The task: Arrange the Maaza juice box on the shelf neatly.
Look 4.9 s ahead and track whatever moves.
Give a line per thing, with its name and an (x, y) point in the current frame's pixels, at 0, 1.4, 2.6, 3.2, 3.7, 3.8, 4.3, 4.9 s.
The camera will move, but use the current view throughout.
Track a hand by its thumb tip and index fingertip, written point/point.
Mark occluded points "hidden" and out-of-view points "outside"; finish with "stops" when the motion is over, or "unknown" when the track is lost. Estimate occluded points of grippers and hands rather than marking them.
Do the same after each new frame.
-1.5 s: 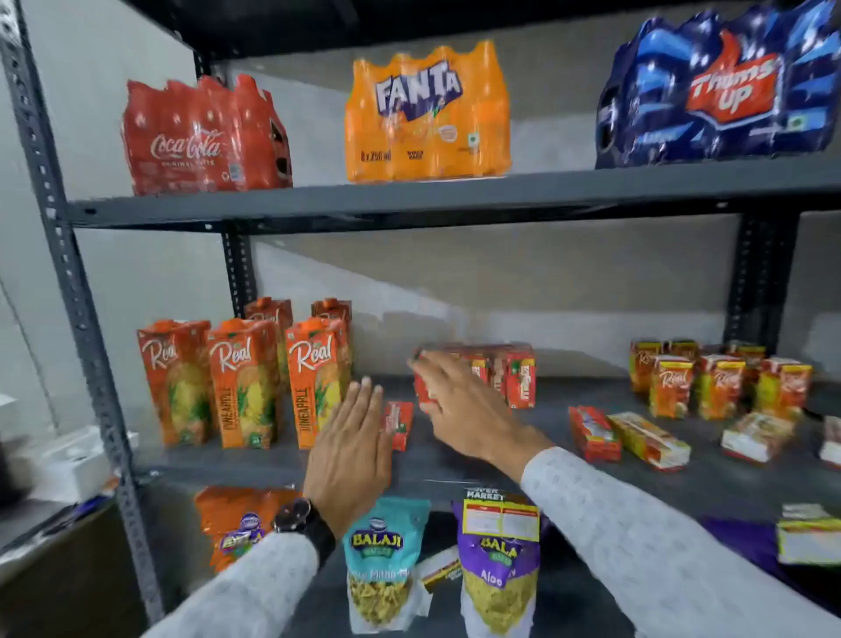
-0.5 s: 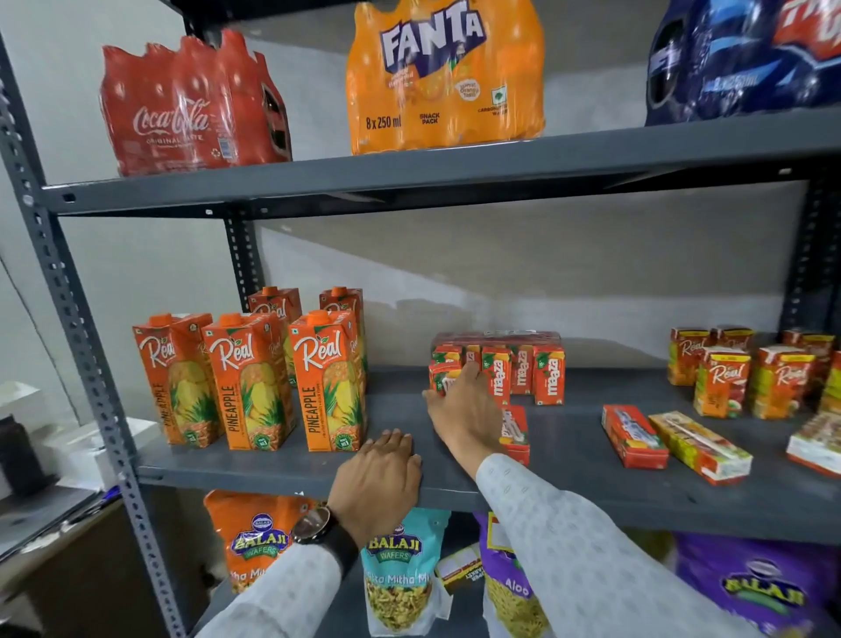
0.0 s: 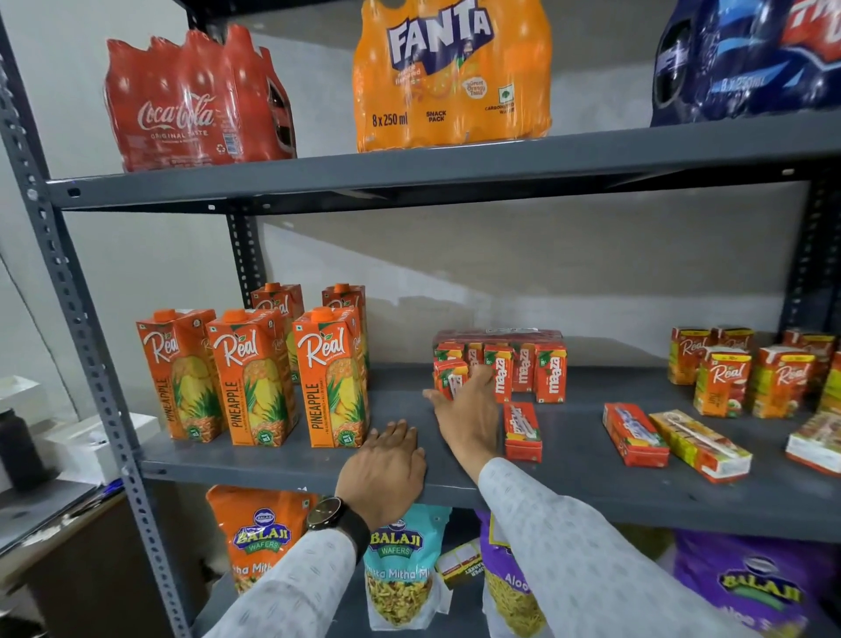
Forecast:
small red Maaza juice box: (522, 431) hidden (497, 393) stops
small red Maaza juice box: (635, 434) (635, 434) (635, 434) (635, 434) (635, 434) (635, 434) (637, 445) (566, 393)
left hand: (418, 447)/(412, 424) (419, 447)/(412, 425) (422, 446)/(415, 422) (423, 443)/(416, 421) (422, 445)/(415, 424) (421, 445)/(414, 426) (480, 453)/(472, 440) (482, 454)/(473, 430)
right hand: (425, 390)/(467, 371) (491, 385)/(472, 347) (477, 393)/(508, 378) (489, 391)/(504, 377) (500, 394)/(506, 372) (507, 402)/(518, 372) (654, 431)/(603, 426) (542, 381)/(585, 387)

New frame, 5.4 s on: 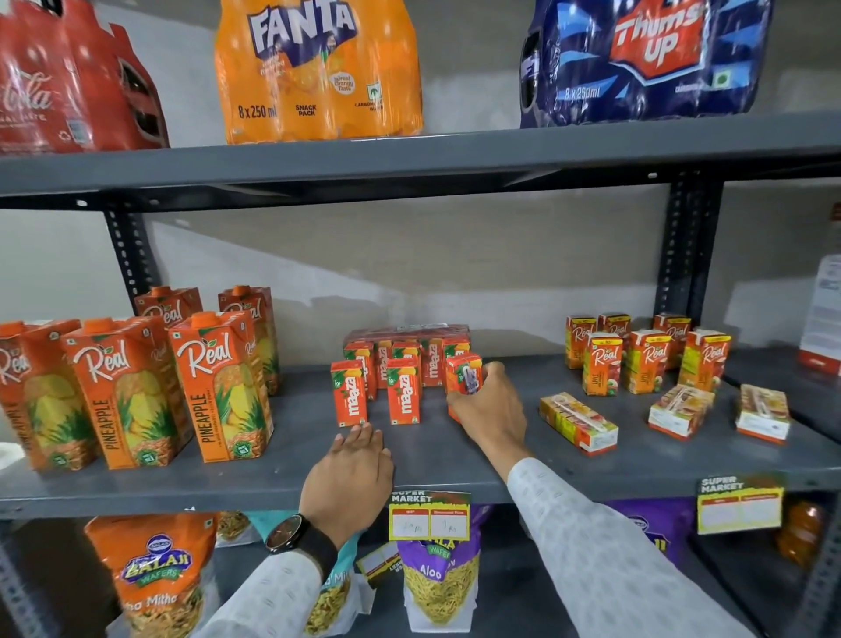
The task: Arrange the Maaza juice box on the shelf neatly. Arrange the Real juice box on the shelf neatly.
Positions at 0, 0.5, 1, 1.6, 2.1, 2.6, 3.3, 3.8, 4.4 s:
small orange Real juice box: (762, 413) (762, 413) (762, 413) (762, 413) (762, 413) (748, 367) (754, 380) (740, 379) (747, 378)
left hand: (382, 452)/(378, 428) (383, 449)/(378, 426) (383, 450)/(378, 425) (409, 445)/(408, 439) (531, 443)/(521, 438) (537, 443)/(526, 422) (533, 447)/(524, 419) (533, 448)/(523, 420) (501, 474)/(503, 448)
right hand: (443, 390)/(478, 375) (434, 389)/(478, 370) (461, 380)/(476, 368) (489, 435)/(480, 400) (781, 423)/(725, 401) (716, 375)/(758, 365) (719, 384)/(766, 377) (745, 385)/(762, 364) (719, 386)/(758, 377)

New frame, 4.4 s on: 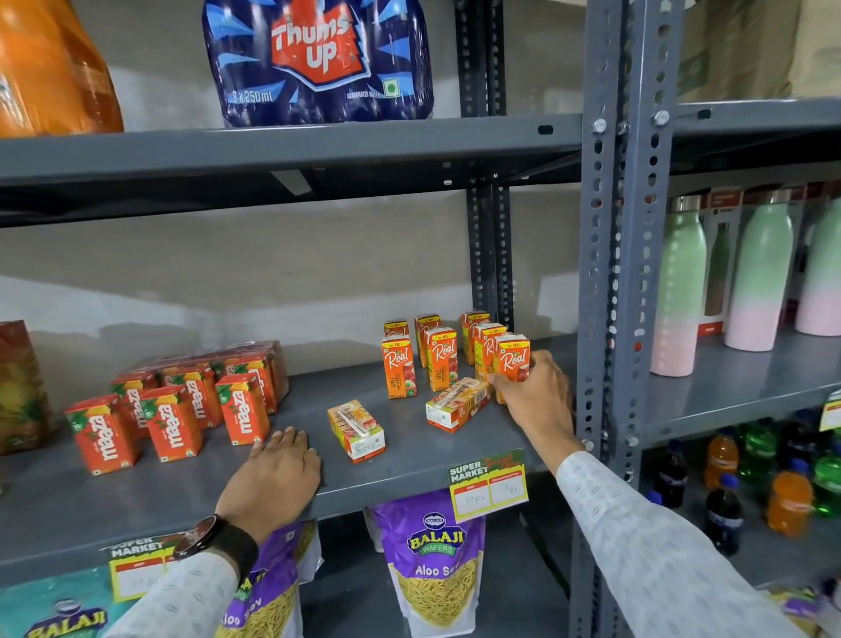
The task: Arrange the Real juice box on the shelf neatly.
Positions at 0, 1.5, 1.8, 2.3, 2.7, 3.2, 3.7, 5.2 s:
small orange Real juice box: (457, 404) (449, 370) (453, 366) (454, 365) (450, 368) (450, 368) (456, 367) (457, 374)
small orange Real juice box: (356, 430) (356, 430) (356, 430) (356, 430) (356, 430) (356, 430) (356, 430) (391, 371)
left hand: (276, 498)/(281, 469) (307, 464)/(305, 436) (308, 463)/(307, 435) (305, 468)/(307, 437) (306, 462)/(306, 434) (307, 459)/(305, 432) (309, 459)/(307, 430) (306, 456)/(299, 433)
right hand: (488, 375)/(521, 362) (425, 378)/(471, 357) (431, 378)/(476, 345) (441, 377)/(469, 349) (422, 384)/(472, 350) (419, 387)/(471, 352) (432, 389)/(464, 360) (365, 370)/(414, 347)

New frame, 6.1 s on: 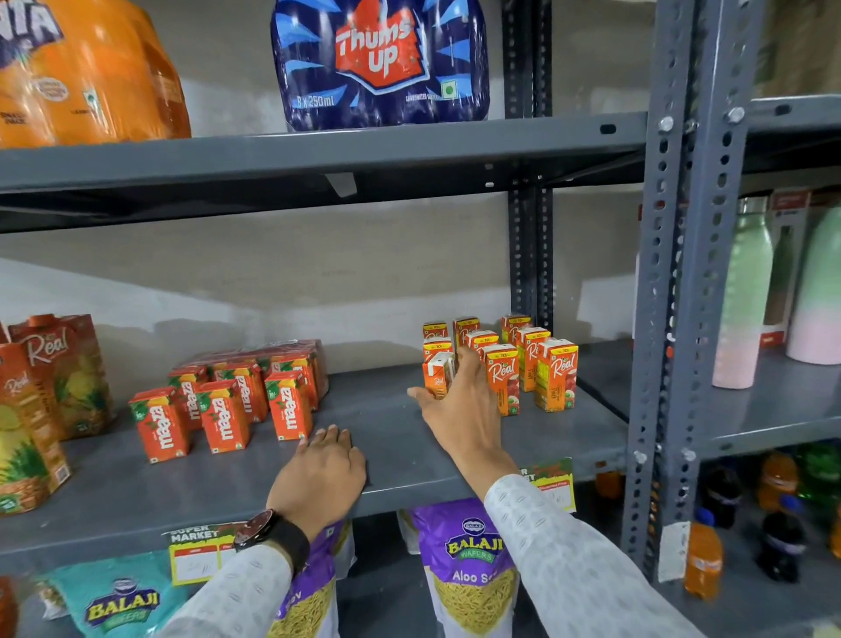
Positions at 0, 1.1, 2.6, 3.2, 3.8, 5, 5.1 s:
small orange Real juice box: (557, 375) (557, 375) (557, 375) (535, 374) (531, 377) (537, 407) (538, 407)
small orange Real juice box: (503, 379) (503, 379) (503, 379) (503, 378) (502, 380) (505, 412) (506, 413)
small orange Real juice box: (438, 374) (442, 377) (446, 387) (465, 385) (466, 387) (460, 419) (461, 419)
left hand: (351, 457)/(345, 434) (351, 457)/(348, 433) (417, 421)/(400, 390) (474, 391)/(462, 372) (479, 394)/(465, 373) (502, 438)/(481, 399) (502, 438)/(479, 403)
right hand: (416, 387)/(459, 349) (422, 394)/(465, 350) (566, 373)/(592, 333) (527, 372)/(538, 351) (524, 373)/(534, 349) (518, 439)/(514, 386) (519, 437)/(514, 387)

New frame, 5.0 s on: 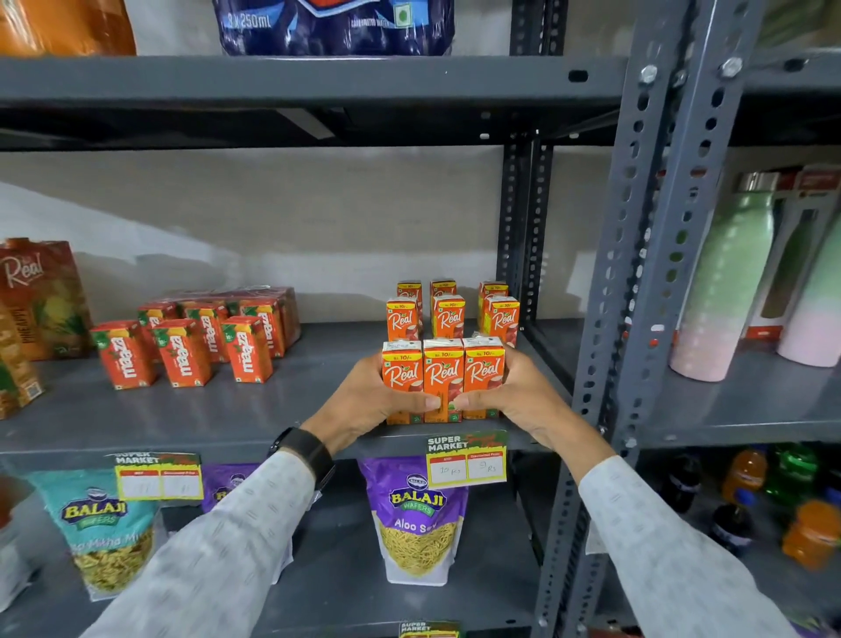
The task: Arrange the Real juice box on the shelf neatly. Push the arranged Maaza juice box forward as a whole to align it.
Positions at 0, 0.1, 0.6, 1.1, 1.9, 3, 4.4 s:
small red Maaza juice box: (124, 354) (124, 354) (124, 354) (124, 354) (125, 355) (117, 379) (62, 404)
small red Maaza juice box: (183, 353) (183, 353) (183, 353) (183, 353) (183, 353) (159, 377) (114, 403)
small red Maaza juice box: (247, 349) (247, 349) (247, 349) (243, 350) (237, 351) (194, 375) (153, 401)
left hand: (436, 404)/(426, 364) (437, 404)/(425, 368) (436, 400)/(417, 351) (255, 319)/(249, 290) (146, 367)/(144, 341) (131, 389)/(148, 361) (76, 415)/(98, 371)
right hand: (452, 408)/(463, 355) (453, 406)/(463, 356) (460, 377)/(474, 334) (294, 292)/(306, 251) (214, 357)/(234, 327) (161, 388)/(193, 353) (120, 387)/(171, 363)

